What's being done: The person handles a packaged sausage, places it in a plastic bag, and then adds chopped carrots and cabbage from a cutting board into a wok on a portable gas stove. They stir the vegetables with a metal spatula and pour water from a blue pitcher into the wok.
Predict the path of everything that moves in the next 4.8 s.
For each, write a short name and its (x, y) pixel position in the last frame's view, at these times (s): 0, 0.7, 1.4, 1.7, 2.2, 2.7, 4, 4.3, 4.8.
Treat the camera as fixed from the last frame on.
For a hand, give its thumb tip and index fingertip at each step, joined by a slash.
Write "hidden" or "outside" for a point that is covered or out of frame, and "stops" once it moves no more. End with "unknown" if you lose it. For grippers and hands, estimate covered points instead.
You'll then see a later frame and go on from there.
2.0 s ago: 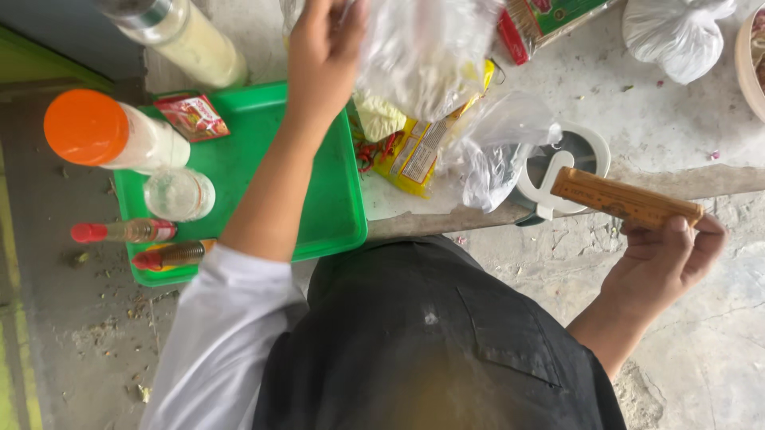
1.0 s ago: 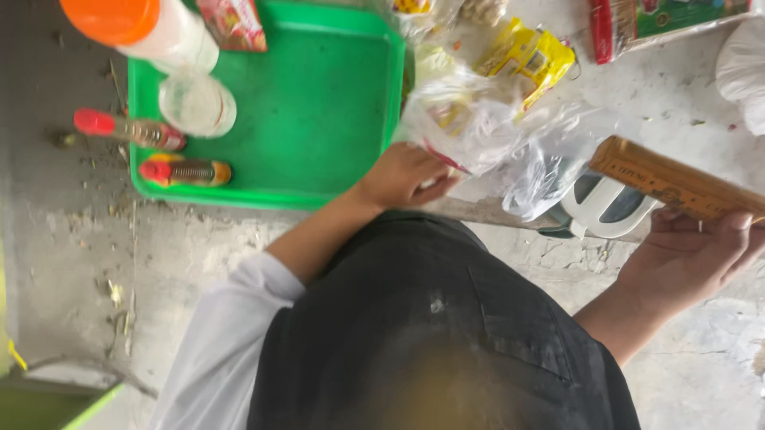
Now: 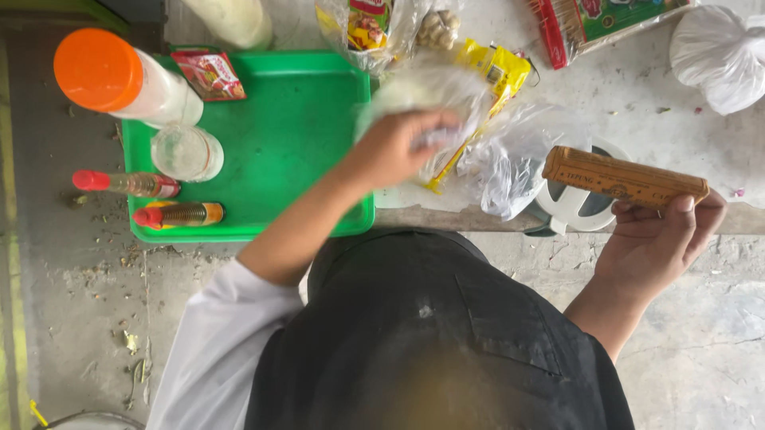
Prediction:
brown paper-wrapped packet: (624, 178) (618, 180) (537, 145) (530, 142) (372, 156) (287, 160) (288, 154) stops
clear plastic bag: (428, 110) (376, 111) (346, 110) (336, 113) (333, 152) (281, 134) (244, 130) stops
clear bag of seasoning sachets: (368, 30) (368, 30) (368, 30) (368, 30) (368, 30) (368, 30) outside (370, 2) (379, 9)
green and red sachet: (368, 7) (368, 7) (368, 7) (368, 7) (368, 7) (368, 7) (368, 7) (368, 7) outside
left hand: (438, 143)/(452, 121) (330, 75)/(314, 49) (358, 142)/(346, 127) (394, 136)/(363, 115) (318, 175)/(293, 159) (243, 171)/(217, 158) (194, 179)/(159, 167) (223, 179)/(200, 169) (227, 169)/(213, 158)
right hand: (684, 206)/(684, 200) (675, 203)/(675, 203) (592, 161)/(604, 147) (577, 161)/(602, 139) (389, 163)/(400, 138) (297, 171)/(283, 147) (385, 74)/(368, 41) (384, 76)/(356, 53) outside

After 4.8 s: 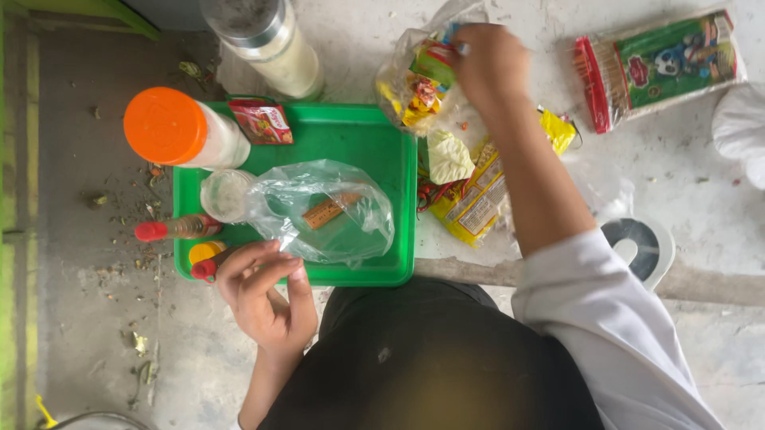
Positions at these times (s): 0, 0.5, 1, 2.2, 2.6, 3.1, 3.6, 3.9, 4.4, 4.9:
clear bag of seasoning sachets: (428, 78) (428, 104) (428, 104) (432, 83) (433, 96) stops
green and red sachet: (435, 60) (467, 185) (477, 212) (439, 230) stops
blue and white IBIS sachet: (454, 33) (454, 33) (454, 33) (451, 55) (447, 47) (440, 117) (455, 170) (452, 178) (491, 216) (494, 249)
left hand: (301, 259)/(295, 256) (442, 217)/(423, 187) (426, 256)/(421, 236) (415, 284)/(422, 262) (432, 270)/(439, 252) (440, 260)/(447, 243) (454, 193)/(435, 169) (436, 202)/(429, 195) (420, 261)/(423, 247) (416, 299)/(414, 287)
right hand: (452, 52)/(458, 44) (498, 171)/(510, 158) (501, 217)/(508, 202) (464, 49)/(470, 38) (470, 40)/(470, 32) (479, 134)/(471, 126) (490, 144)/(491, 141) (515, 192)/(525, 170) (540, 230)/(543, 226) (547, 266)/(551, 259)

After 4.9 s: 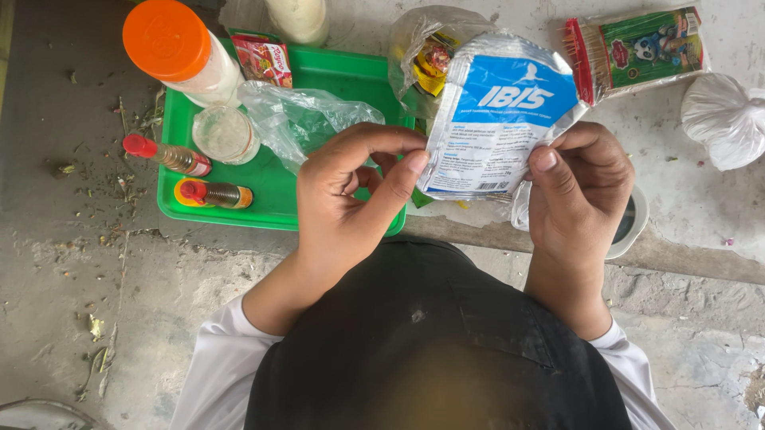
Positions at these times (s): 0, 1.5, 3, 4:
blue and white IBIS sachet: (500, 117) (492, 115) (459, 136) (459, 167)
left hand: (422, 163)/(422, 148) (421, 161)/(421, 146) (417, 127)/(431, 119) (417, 146)/(415, 134)
right hand: (544, 154)/(547, 151) (544, 155)/(548, 150) (499, 182)/(504, 155) (485, 145)/(492, 129)

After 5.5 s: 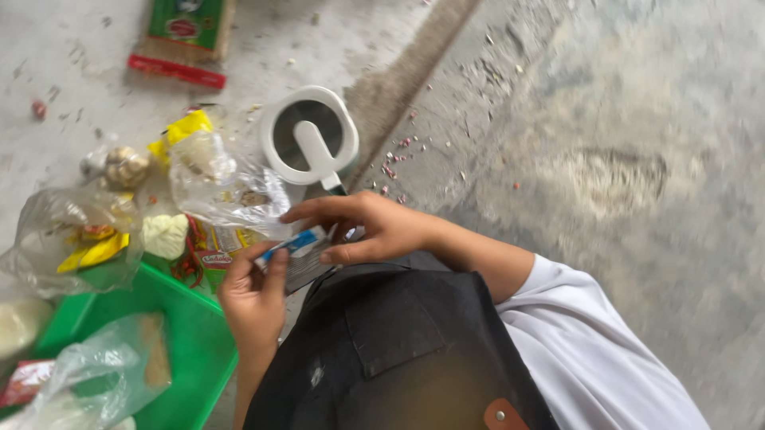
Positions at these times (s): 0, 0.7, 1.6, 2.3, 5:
blue and white IBIS sachet: (299, 254) (568, 205) outside outside outside
left hand: (285, 253)/(279, 244) (560, 193)/(562, 196) outside outside outside
right hand: (332, 253)/(297, 229) (592, 214)/(591, 189) outside outside outside

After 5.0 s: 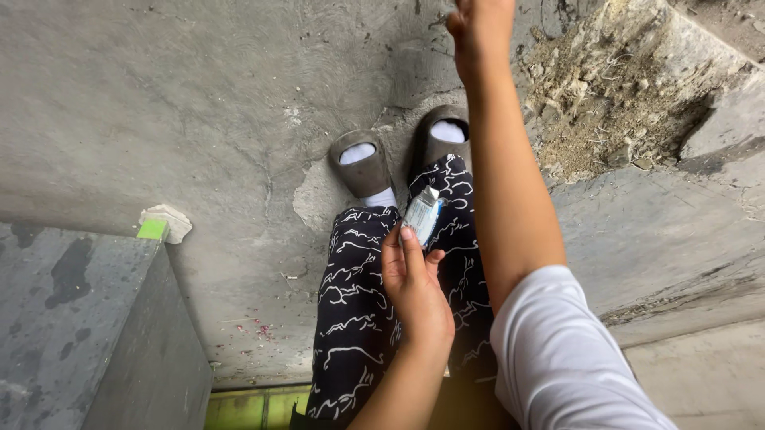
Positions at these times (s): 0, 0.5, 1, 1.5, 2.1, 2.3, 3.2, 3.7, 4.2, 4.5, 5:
blue and white IBIS sachet: (421, 216) (442, 221) (432, 197) outside outside outside outside outside outside outside outside
yellow rubber bands: hidden (478, 17) (475, 222) hidden outside outside outside hidden hidden hidden hidden
left hand: (405, 232)/(412, 221) (427, 232)/(433, 222) (422, 244)/(414, 217) unknown
right hand: outside/(473, 4) (497, 15)/(500, 6) (460, 112)/(465, 116) unknown

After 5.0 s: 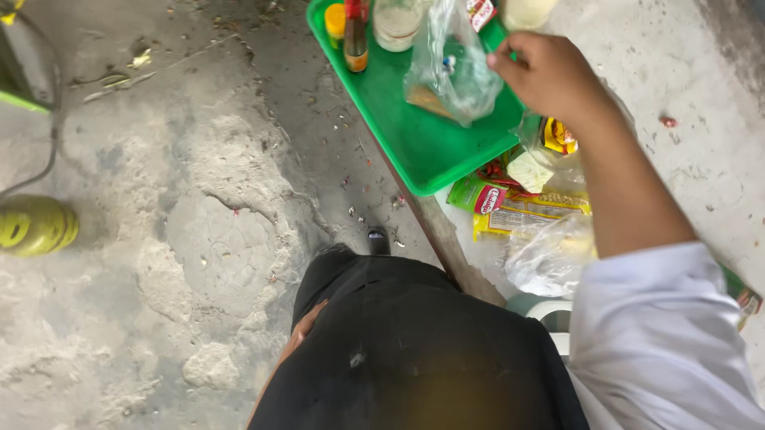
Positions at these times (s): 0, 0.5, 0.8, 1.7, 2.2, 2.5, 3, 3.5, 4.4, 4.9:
clear bag of seasoning sachets: (559, 141) (559, 141) (559, 141) (577, 127) (612, 92) (633, 39) outside (301, 16) stops
left hand: (320, 293)/(330, 278) (321, 199)/(340, 214) (383, 143)/(406, 131) (329, 185)/(333, 183) (321, 225)/(312, 225) (312, 236)/(321, 230) (171, 221)/(165, 217) outside outside outside
right hand: (492, 68)/(505, 66) (466, 188)/(468, 193) (426, 145)/(442, 125) (595, 146)/(623, 133) (669, 117)/(684, 92) outside outside (153, 118)/(161, 118) outside outside

